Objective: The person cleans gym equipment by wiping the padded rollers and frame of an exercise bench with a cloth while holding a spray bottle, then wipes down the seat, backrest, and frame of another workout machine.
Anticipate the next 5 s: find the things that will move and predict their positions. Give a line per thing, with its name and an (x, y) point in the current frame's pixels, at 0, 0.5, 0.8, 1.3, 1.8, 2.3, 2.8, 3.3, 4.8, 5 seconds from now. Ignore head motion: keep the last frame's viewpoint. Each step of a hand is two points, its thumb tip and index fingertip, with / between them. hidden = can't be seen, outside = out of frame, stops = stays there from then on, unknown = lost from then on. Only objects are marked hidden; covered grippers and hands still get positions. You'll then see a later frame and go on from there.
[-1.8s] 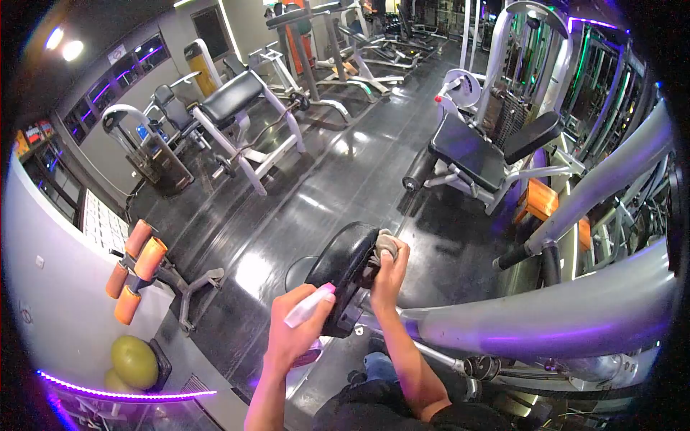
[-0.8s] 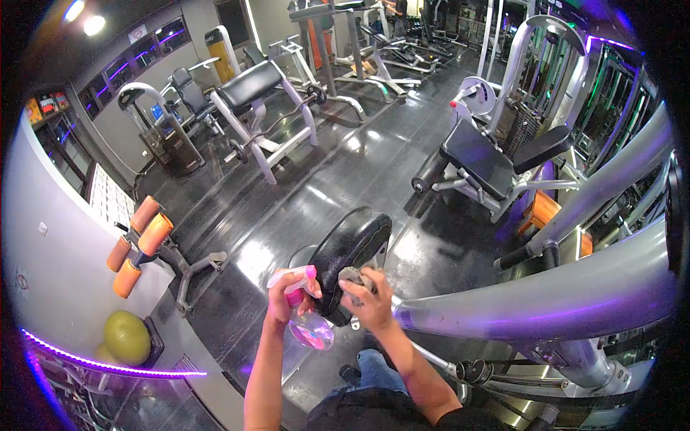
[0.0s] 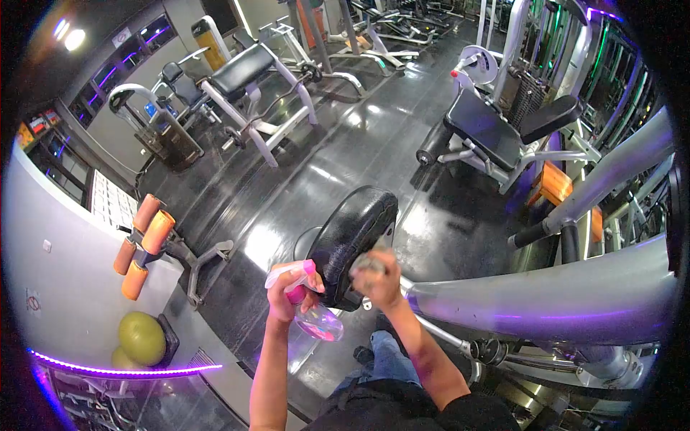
clear spray bottle with pink nozzle: (307, 305) (308, 304) (307, 305) (307, 304) (303, 312) (299, 339) (309, 342) (311, 345) stops
gray cleaning cloth: (368, 266) (362, 278) (401, 226) (355, 288) (347, 307) (342, 321) (350, 317) (362, 303) (370, 292) (350, 311)
left hand: (293, 269)/(311, 282) (294, 269)/(312, 282) (294, 270)/(312, 283) (291, 271)/(312, 285) (303, 299)/(311, 303) (300, 324)/(305, 330) (312, 330)/(315, 335) (316, 333)/(318, 339) (322, 336)/(323, 339) (320, 339)/(323, 341)
right hand: (351, 275)/(357, 273) (361, 276)/(369, 265) (396, 219)/(402, 214) (354, 280)/(368, 268) (333, 310)/(346, 299) (339, 315)/(347, 311) (352, 312)/(358, 309) (370, 290)/(375, 288) (368, 284)/(376, 284) (350, 305)/(360, 299)

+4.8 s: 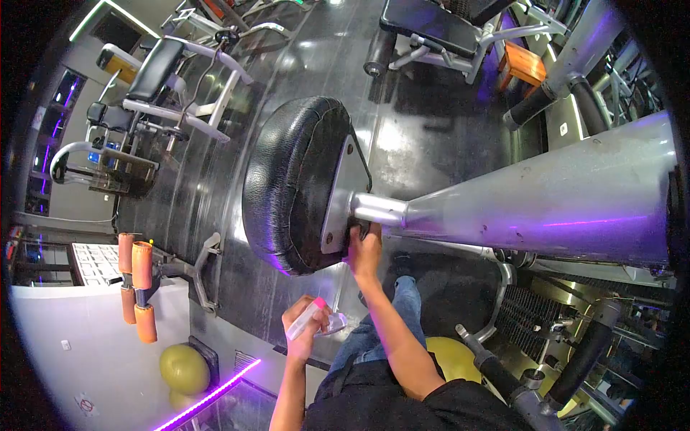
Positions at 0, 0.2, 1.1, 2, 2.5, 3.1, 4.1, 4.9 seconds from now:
clear spray bottle with pink nozzle: (318, 320) (316, 321) (311, 322) (321, 304) (324, 301) (325, 301) (327, 301) (326, 294)
gray cleaning cloth: (361, 231) (341, 265) (338, 245) (365, 161) (367, 159) (370, 159) (374, 189) (421, 197)
left hand: (319, 309)/(324, 309) (319, 312)/(326, 311) (310, 312)/(318, 313) (343, 294)/(337, 289) (344, 289)/(342, 284) (344, 293)/(340, 285) (343, 302)/(342, 292) (346, 279)/(345, 278)
right hand: (353, 222)/(365, 218) (338, 258)/(348, 245) (326, 244)/(336, 222) (359, 158)/(365, 148) (363, 153)/(370, 144) (368, 150)/(382, 151) (366, 177)/(368, 182) (370, 214)/(374, 189)

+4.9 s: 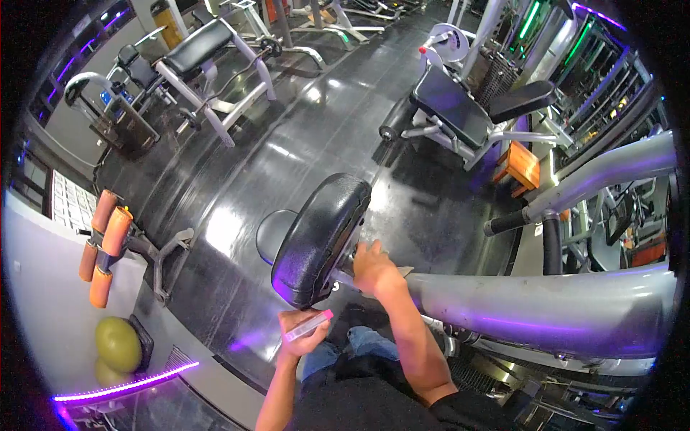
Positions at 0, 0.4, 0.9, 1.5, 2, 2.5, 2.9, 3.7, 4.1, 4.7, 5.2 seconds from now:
clear spray bottle with pink nozzle: (308, 326) (340, 309) (336, 307) (331, 324) (319, 335) (313, 345) (313, 345) (297, 356) stops
gray cleaning cloth: (401, 272) (425, 261) (397, 267) (358, 241) (376, 268) (372, 269) (351, 311) (344, 291) (353, 294) (338, 300) (346, 290)
left hand: (328, 320)/(325, 318) (357, 295)/(354, 298) (347, 290)/(346, 299) (344, 309)/(342, 313) (329, 321)/(326, 328) (322, 332)/(322, 339) (324, 334)/(322, 340) (307, 344)/(306, 351) stops
right hand: (357, 273)/(366, 253) (392, 277)/(383, 247) (358, 266)/(358, 241) (353, 258)/(363, 240) (355, 283)/(348, 272) (344, 289)/(344, 286) (354, 321)/(347, 310) (342, 295)/(345, 279) (358, 297)/(357, 284) (343, 293)/(346, 288) (357, 287)/(353, 279)

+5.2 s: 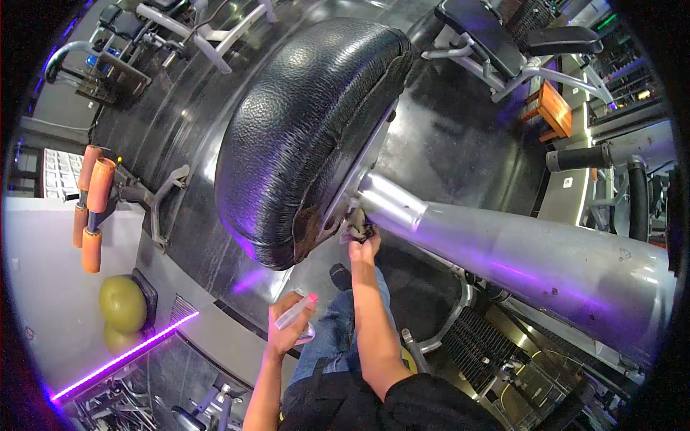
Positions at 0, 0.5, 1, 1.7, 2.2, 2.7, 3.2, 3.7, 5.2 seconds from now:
clear spray bottle with pink nozzle: (296, 315) (302, 314) (300, 313) (297, 318) (293, 315) (309, 314) (325, 312) (330, 310) (297, 320)
gray cleaning cloth: (358, 224) (363, 236) (413, 254) (371, 226) (381, 235) (456, 270) (452, 261) (413, 257) (445, 194)
left hand: (311, 303)/(309, 309) (316, 304)/(315, 308) (317, 300)/(315, 307) (314, 307)/(312, 311) (309, 305)/(309, 310) (331, 302)/(329, 305) (349, 303)/(344, 308) (353, 300)/(348, 305) (316, 307)/(319, 310)
right hand: (373, 220)/(368, 210) (386, 219)/(375, 213) (442, 235)/(434, 227) (394, 221)/(390, 207) (392, 221)/(384, 214) (475, 258)/(482, 251) (456, 249)/(469, 243) (402, 248)/(421, 243) (393, 219)/(391, 207)

